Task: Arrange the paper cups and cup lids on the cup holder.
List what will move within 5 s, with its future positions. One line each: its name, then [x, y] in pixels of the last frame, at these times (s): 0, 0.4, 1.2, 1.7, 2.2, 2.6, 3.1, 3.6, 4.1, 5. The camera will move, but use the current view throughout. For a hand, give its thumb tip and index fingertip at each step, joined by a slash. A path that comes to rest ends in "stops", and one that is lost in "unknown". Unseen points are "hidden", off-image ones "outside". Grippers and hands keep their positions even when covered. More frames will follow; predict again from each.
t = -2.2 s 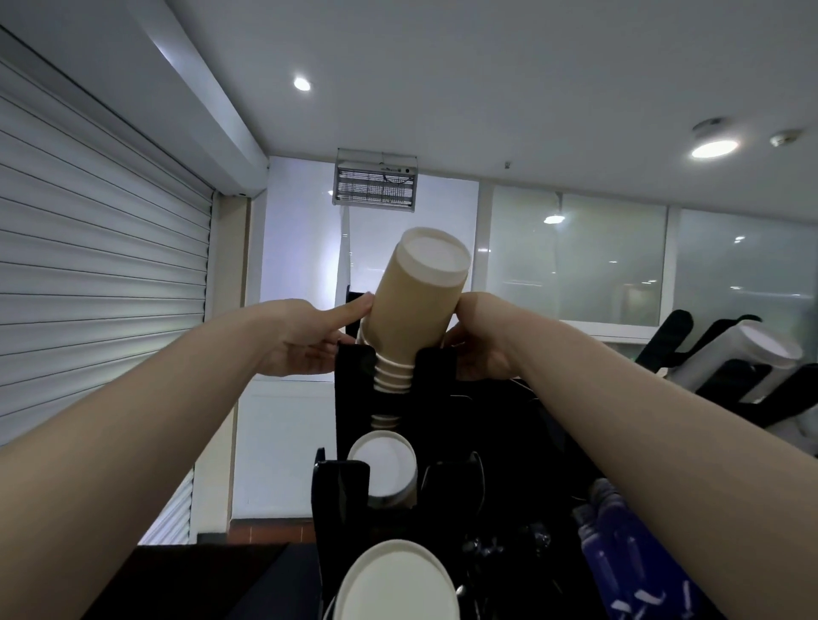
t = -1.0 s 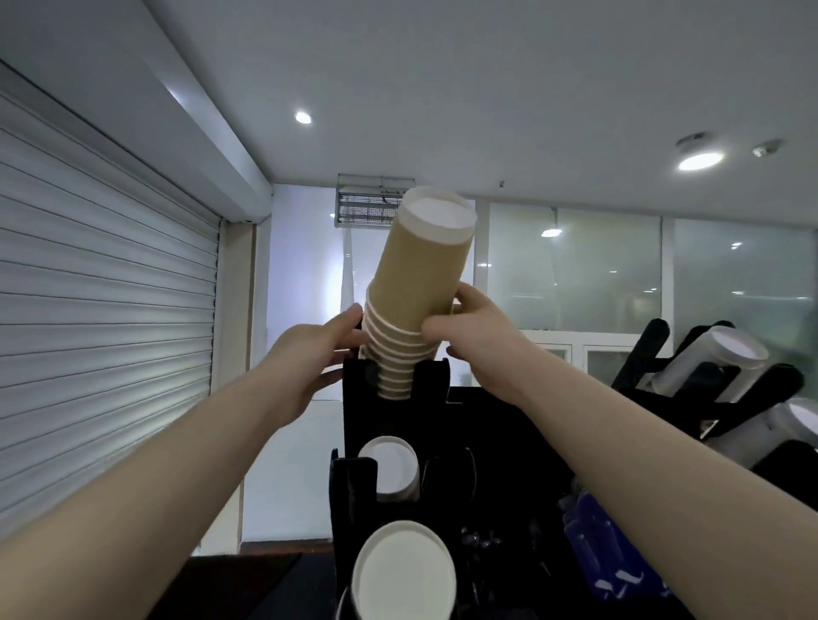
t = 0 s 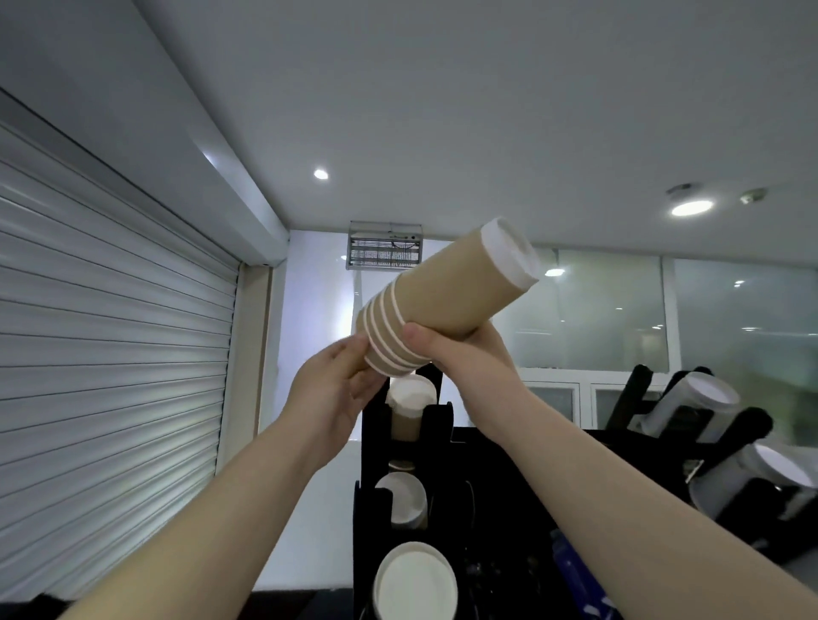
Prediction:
stack of brown paper cups: [454, 291] [471, 290] [520, 274] [548, 260] [547, 303] [490, 366] [400, 410] [391, 453] [396, 466] [408, 484]
single brown paper cup: hidden [346, 361] [364, 421] [372, 426] [355, 454] [222, 478] [289, 492] [294, 472] [278, 461] [345, 426]
left hand: [366, 333]/[379, 335] [355, 334]/[385, 327] [361, 332]/[414, 324] [370, 336]/[418, 342] [253, 428]/[304, 431] [125, 469]/[168, 464] [226, 489]/[255, 486] [235, 477]/[262, 470] [212, 472]/[248, 459] [281, 420]/[315, 419]
right hand: [401, 335]/[419, 303] [395, 329]/[414, 307] [446, 291]/[450, 291] [394, 364]/[447, 295] [472, 340]/[468, 314] [437, 393]/[479, 355] [379, 459]/[413, 384] [381, 478]/[387, 405] [389, 471]/[396, 418] [366, 430]/[370, 344]

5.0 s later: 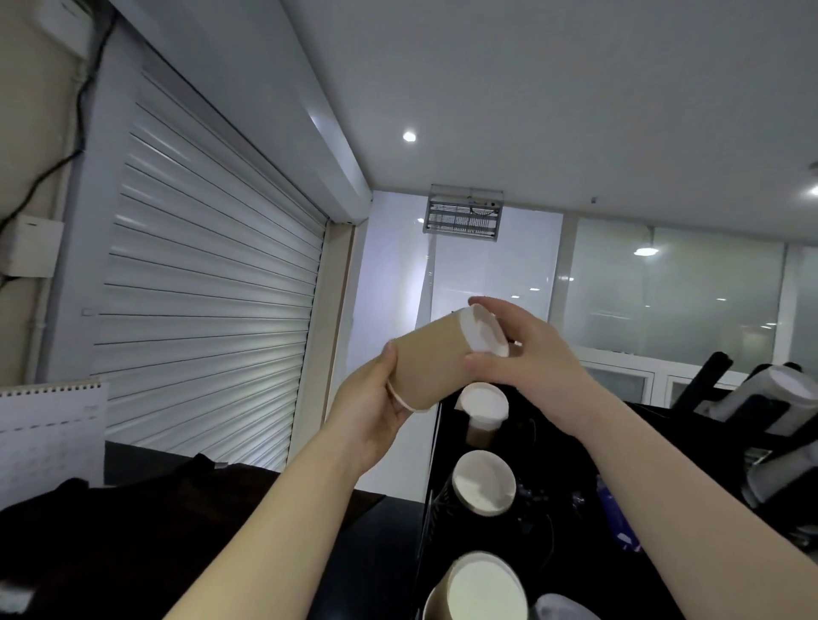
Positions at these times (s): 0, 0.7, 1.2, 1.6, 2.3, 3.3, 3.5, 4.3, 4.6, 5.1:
single brown paper cup: [444, 357] [478, 331] [482, 349] stops
left hand: [395, 347]/[418, 350] [358, 377]/[371, 371] [364, 393]/[379, 386] [396, 401]/[414, 370] outside outside outside outside outside outside
right hand: [462, 360]/[468, 298] [478, 328]/[490, 290] [501, 367]/[481, 338] [485, 388]/[482, 341] outside outside/[563, 595] outside/[541, 589] outside/[540, 587] outside/[540, 596] outside/[545, 591]

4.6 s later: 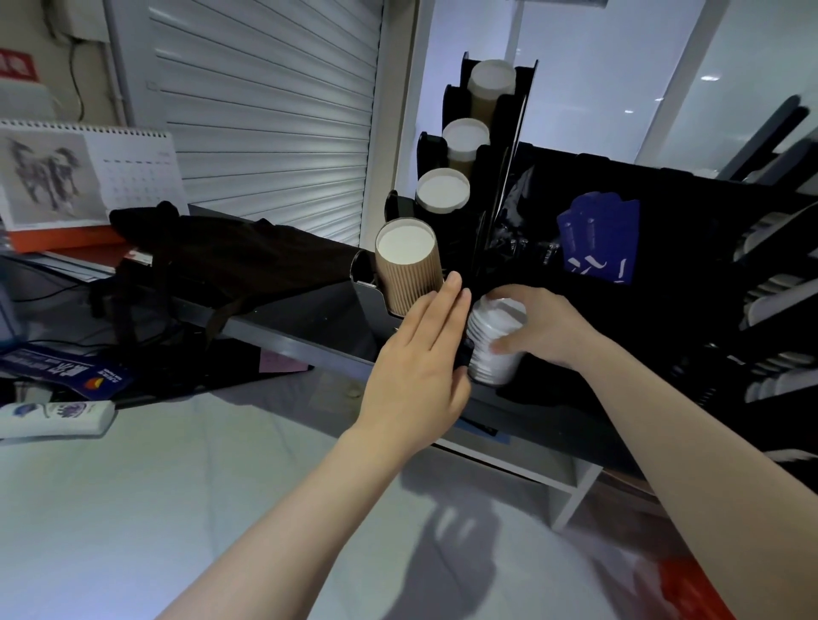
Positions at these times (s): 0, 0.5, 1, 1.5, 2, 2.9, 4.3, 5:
small stack of white lids: [497, 321] [500, 320] [578, 288] [578, 334] [560, 352] [558, 359] [566, 361] [566, 361]
small stack of white lids: hidden hidden [502, 330] [502, 330] [502, 330] [502, 330] [545, 284] [584, 336]
left hand: [457, 362]/[459, 292] [454, 362]/[457, 292] [459, 366]/[461, 292] [505, 374]/[521, 310] [487, 391]/[500, 334] [495, 385]/[507, 322] [486, 416]/[487, 345] [503, 390]/[510, 325]
right hand: [488, 347]/[487, 294] [493, 342]/[490, 289] [565, 311]/[575, 254] [566, 359]/[578, 306] [557, 353]/[562, 340] [585, 380]/[584, 394] [555, 311]/[561, 282] [596, 350]/[595, 325]

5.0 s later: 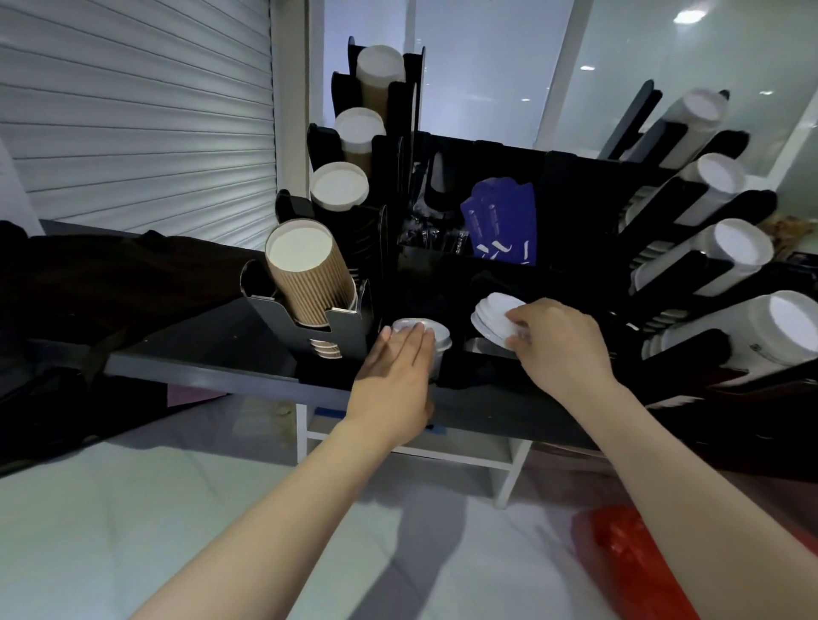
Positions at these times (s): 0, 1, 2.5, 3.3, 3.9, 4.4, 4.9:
small stack of white lids: [500, 320] [492, 341] stops
small stack of black lids: hidden hidden [599, 327] [599, 313] [746, 423] outside outside
left hand: [430, 385]/[429, 319] [438, 386]/[436, 320] [503, 401]/[509, 329] [508, 406]/[508, 328] [583, 450]/[592, 363] [800, 513]/[798, 450] outside
right hand: [511, 332]/[509, 308] [506, 384]/[485, 345] [606, 343]/[603, 310] [614, 344]/[613, 309] [771, 487]/[788, 433] outside outside

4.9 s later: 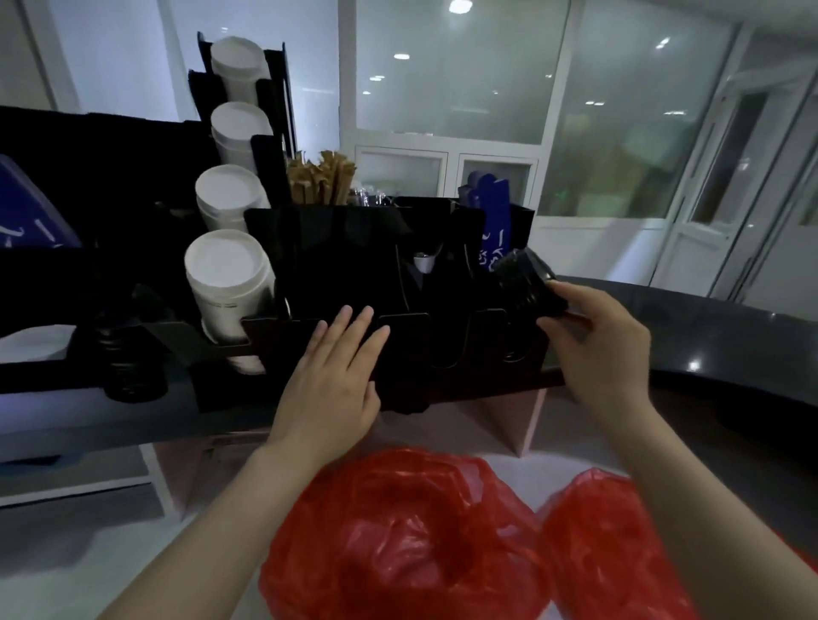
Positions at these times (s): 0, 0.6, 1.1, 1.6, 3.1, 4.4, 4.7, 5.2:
small stack of black lids: [528, 285] [505, 290] [496, 312] [510, 343] stops
small stack of black lids: [125, 335] [125, 335] [125, 335] [125, 335] [125, 335] [104, 307] [61, 291] [92, 400]
left hand: [364, 388]/[378, 330] [433, 346]/[430, 287] [428, 348]/[430, 289] [428, 348]/[429, 287] [44, 447]/[72, 395] [33, 438]/[12, 343] [6, 417]/[21, 334] outside
right hand: [541, 322]/[548, 282] [521, 310]/[517, 281] [519, 332]/[499, 313] [517, 352]/[506, 331] [149, 426]/[133, 400] [112, 328]/[110, 305] [70, 327]/[70, 284] [107, 443]/[114, 388]

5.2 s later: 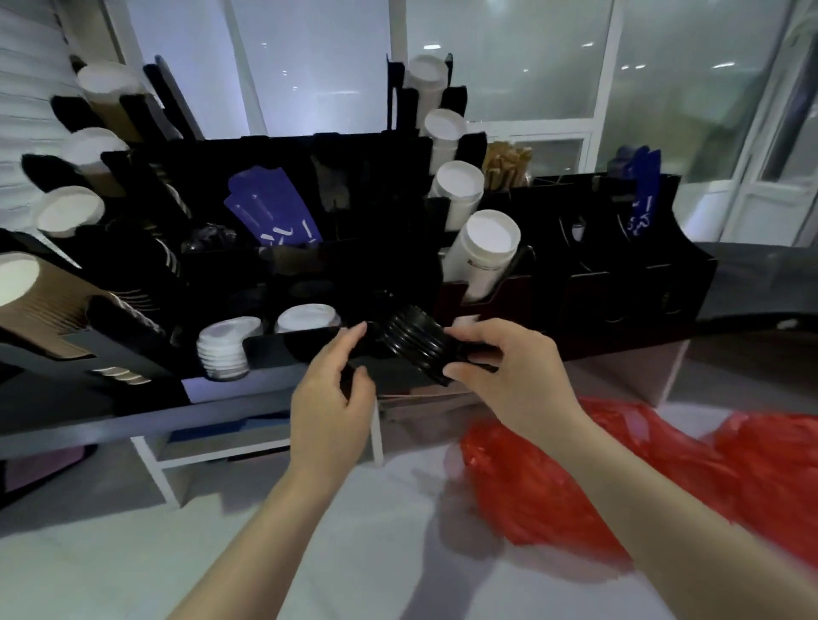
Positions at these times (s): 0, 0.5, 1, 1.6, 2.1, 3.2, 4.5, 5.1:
small stack of black lids: [419, 341] [692, 322] [641, 232] [594, 264] [600, 301] [600, 301] hidden hidden
black cup lid: hidden [384, 328] [384, 328] [384, 328] [384, 328] [384, 328] [384, 328] [379, 307]
left hand: [358, 366]/[363, 319] [597, 360]/[606, 322] [555, 310]/[550, 263] [544, 319]/[536, 273] [538, 325]/[535, 280] [511, 405]/[507, 346] [322, 390]/[311, 324] [324, 380]/[310, 315]
right hand: [445, 369]/[442, 330] [715, 348]/[719, 314] [659, 253]/[660, 228] [615, 284]/[604, 274] [619, 314]/[610, 304] [578, 350]/[558, 336] [393, 315]/[380, 305] [397, 317]/[385, 307]

